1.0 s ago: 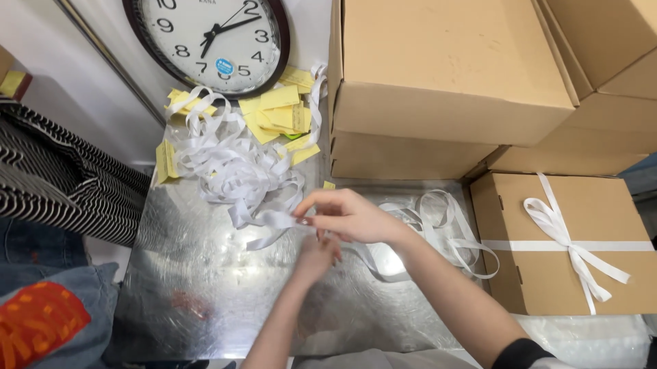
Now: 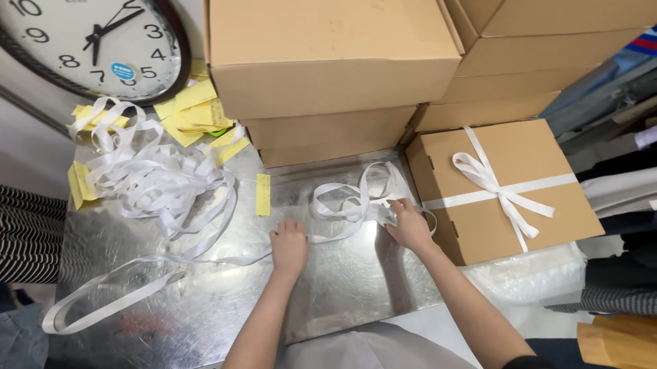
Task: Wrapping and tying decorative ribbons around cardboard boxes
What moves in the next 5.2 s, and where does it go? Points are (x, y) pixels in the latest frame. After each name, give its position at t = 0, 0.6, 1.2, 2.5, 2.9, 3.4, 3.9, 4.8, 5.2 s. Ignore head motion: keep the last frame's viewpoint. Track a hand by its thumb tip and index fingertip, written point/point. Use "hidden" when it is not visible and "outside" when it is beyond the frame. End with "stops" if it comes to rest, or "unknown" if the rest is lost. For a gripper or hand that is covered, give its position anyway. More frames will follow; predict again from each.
long white ribbon: (313, 240) (292, 213) (314, 218) (311, 224) (305, 224) (314, 227) (323, 227) (308, 226) (309, 224)
yellow paper slip: (263, 195) (263, 195) (263, 195) (269, 191) (225, 165) (196, 139) stops
left hand: (304, 237)/(299, 231) (168, 261)/(165, 262) (279, 241)/(276, 222) (268, 209)/(251, 204) (227, 169)/(231, 175) (294, 235)/(297, 221) (300, 239)/(295, 240) (226, 241)/(226, 245) (224, 242)/(222, 244)
right hand: (391, 227)/(390, 204) (418, 207)/(417, 211) (483, 168)/(482, 173) (349, 221)/(348, 217) (348, 221)/(348, 217) (345, 220)/(346, 219) (348, 221)/(353, 225) (391, 214)/(394, 217) (408, 210)/(408, 204)

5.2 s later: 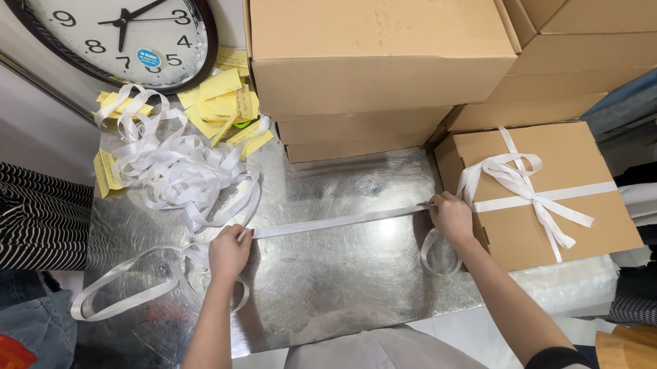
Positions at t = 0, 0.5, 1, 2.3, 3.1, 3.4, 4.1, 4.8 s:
left hand: (249, 236)/(246, 238) (257, 232)/(242, 216) (286, 237)/(268, 219) (250, 242)/(234, 227) stops
right hand: (434, 211)/(434, 205) (422, 225)/(423, 202) (374, 219)/(379, 197) (420, 223)/(417, 215) (424, 217)/(425, 214) (426, 208)/(425, 206) (431, 213)/(429, 187) (394, 221)/(401, 200)

